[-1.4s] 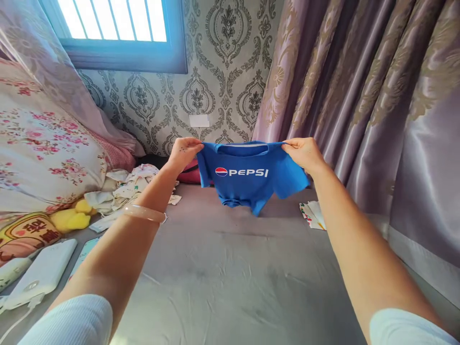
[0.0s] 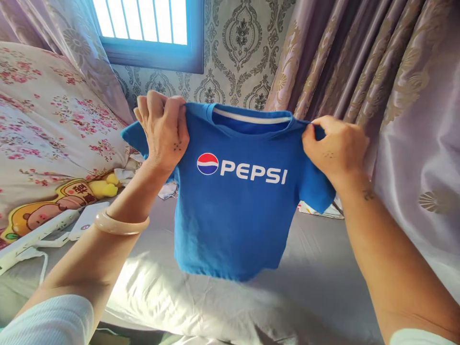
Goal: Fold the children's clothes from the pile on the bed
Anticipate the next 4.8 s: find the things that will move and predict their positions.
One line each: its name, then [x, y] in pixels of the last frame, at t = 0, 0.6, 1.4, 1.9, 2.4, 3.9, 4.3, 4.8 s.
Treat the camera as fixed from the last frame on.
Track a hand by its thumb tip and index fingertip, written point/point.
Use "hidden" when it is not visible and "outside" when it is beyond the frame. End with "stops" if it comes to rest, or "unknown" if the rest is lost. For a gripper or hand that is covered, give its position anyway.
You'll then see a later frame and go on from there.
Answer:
blue Pepsi T-shirt: [234, 194] [235, 233] [231, 232] [229, 231] [229, 226] [230, 230] stops
left hand: [184, 110]/[186, 107] [210, 182]/[211, 182] [215, 183]/[215, 185] [213, 185]/[213, 187] [203, 186]/[198, 191] [195, 186]/[196, 186] [221, 186]/[222, 186] [223, 185]/[220, 185]
right hand: [309, 128]/[311, 128] [264, 184]/[263, 186] [258, 191]/[258, 194] [254, 191]/[255, 193] [266, 194]/[271, 200] [256, 191]/[254, 192] [248, 189]/[246, 188] [248, 189]/[247, 190]

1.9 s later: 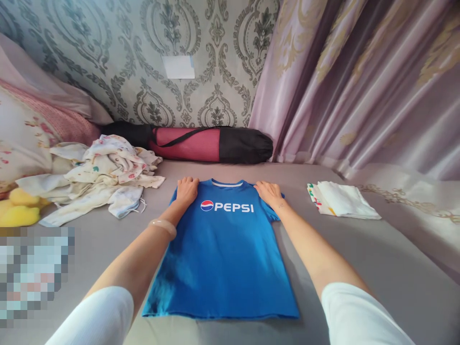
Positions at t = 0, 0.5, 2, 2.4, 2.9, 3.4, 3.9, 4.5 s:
left hand: [197, 183]/[198, 184] [180, 190]/[173, 197] [171, 188]/[172, 186] [209, 182]/[210, 180] [211, 180]/[208, 180] [178, 209]/[174, 205] [169, 254]/[163, 259] [170, 275]/[166, 260]
right hand: [256, 186]/[256, 188] [273, 190]/[280, 198] [258, 186]/[255, 187] [247, 183]/[244, 181] [246, 183]/[245, 183] [285, 199]/[289, 207] [279, 209]/[280, 208] [288, 214]/[286, 215]

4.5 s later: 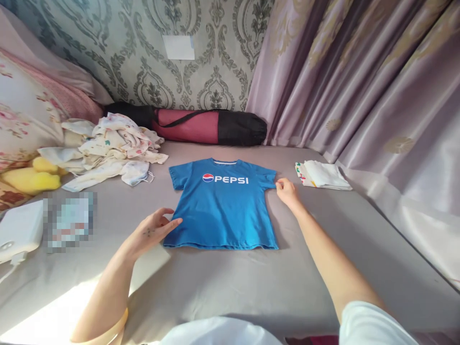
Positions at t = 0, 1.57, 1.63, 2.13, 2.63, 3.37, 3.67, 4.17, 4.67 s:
blue Pepsi T-shirt: [224, 203] [223, 203] [223, 203] [223, 203] [224, 207] [223, 210] [222, 210] [220, 210] [232, 211]
left hand: [182, 220]/[176, 215] [210, 232]/[214, 215] [214, 236]/[219, 216] [215, 238]/[218, 219] [171, 172]/[168, 174] unknown
right hand: [277, 185]/[275, 186] [255, 231]/[251, 213] [249, 238]/[245, 217] [272, 234]/[264, 221] [276, 174]/[277, 179] [272, 167]/[275, 165] [267, 164]/[269, 162] [260, 165]/[262, 160] [257, 174]/[257, 168]

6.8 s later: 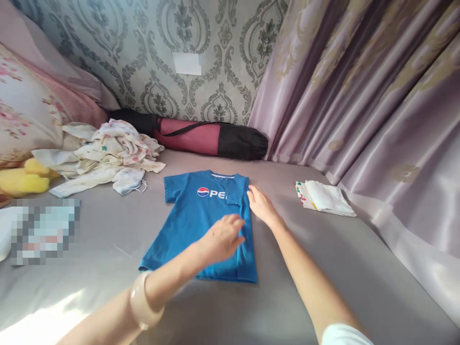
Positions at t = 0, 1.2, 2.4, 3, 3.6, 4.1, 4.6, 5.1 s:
blue Pepsi T-shirt: [206, 218] [206, 218] [206, 218] [204, 222] [196, 231] [198, 226] [210, 226] [218, 228]
left hand: [241, 235]/[247, 223] [225, 249]/[231, 237] [195, 223]/[194, 217] [162, 220]/[159, 225] [164, 228]/[162, 231] [162, 234]/[165, 237] [184, 232]/[189, 233] [211, 231]/[209, 217]
right hand: [248, 192]/[246, 188] [230, 184]/[233, 179] [230, 250]/[237, 227] [220, 237]/[222, 227] [160, 195]/[167, 189] [174, 184]/[173, 185] [207, 177]/[206, 177] [216, 184]/[218, 177]

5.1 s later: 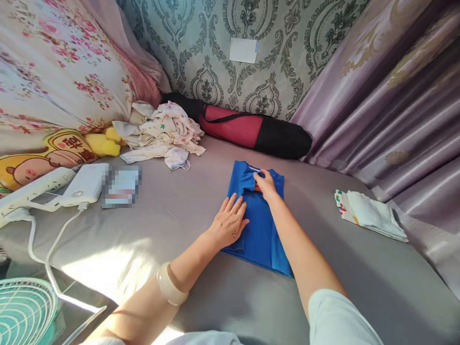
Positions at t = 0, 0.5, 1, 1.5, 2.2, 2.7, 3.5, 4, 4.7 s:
blue Pepsi T-shirt: [257, 218] [257, 217] [255, 214] [255, 214] [255, 214] [255, 214] [262, 205] [257, 196] [258, 198]
left hand: [250, 220]/[247, 207] [248, 229]/[246, 206] [257, 238]/[254, 217] [226, 199]/[230, 189] [221, 199]/[226, 189] [216, 227]/[234, 220] [241, 210]/[237, 216] [234, 201]/[230, 189] [251, 216]/[250, 199]
right hand: [253, 176]/[255, 171] [257, 181]/[257, 172] [238, 171]/[241, 162] [234, 176]/[239, 168] [221, 226]/[224, 209] [296, 255]/[279, 244] [293, 231]/[282, 230] [285, 220]/[284, 209] [262, 225]/[267, 208]

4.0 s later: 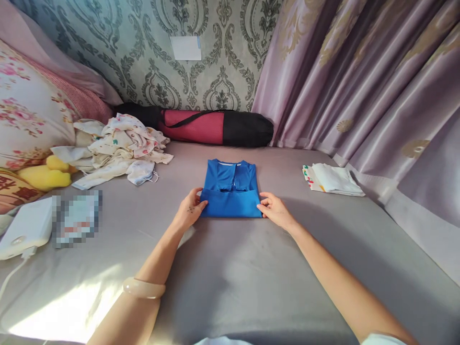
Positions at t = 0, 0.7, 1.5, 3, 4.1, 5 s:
blue Pepsi T-shirt: [231, 190] [231, 191] [232, 190] [233, 206] stops
left hand: [207, 200]/[203, 190] [227, 210]/[224, 195] [211, 211]/[213, 211] [209, 187]/[211, 181] [224, 202]/[216, 188] [228, 200]/[224, 189]
right hand: [259, 205]/[258, 195] [238, 216]/[241, 198] [260, 214]/[250, 212] [261, 190]/[256, 190] [237, 204]/[241, 193] [235, 204]/[237, 192]

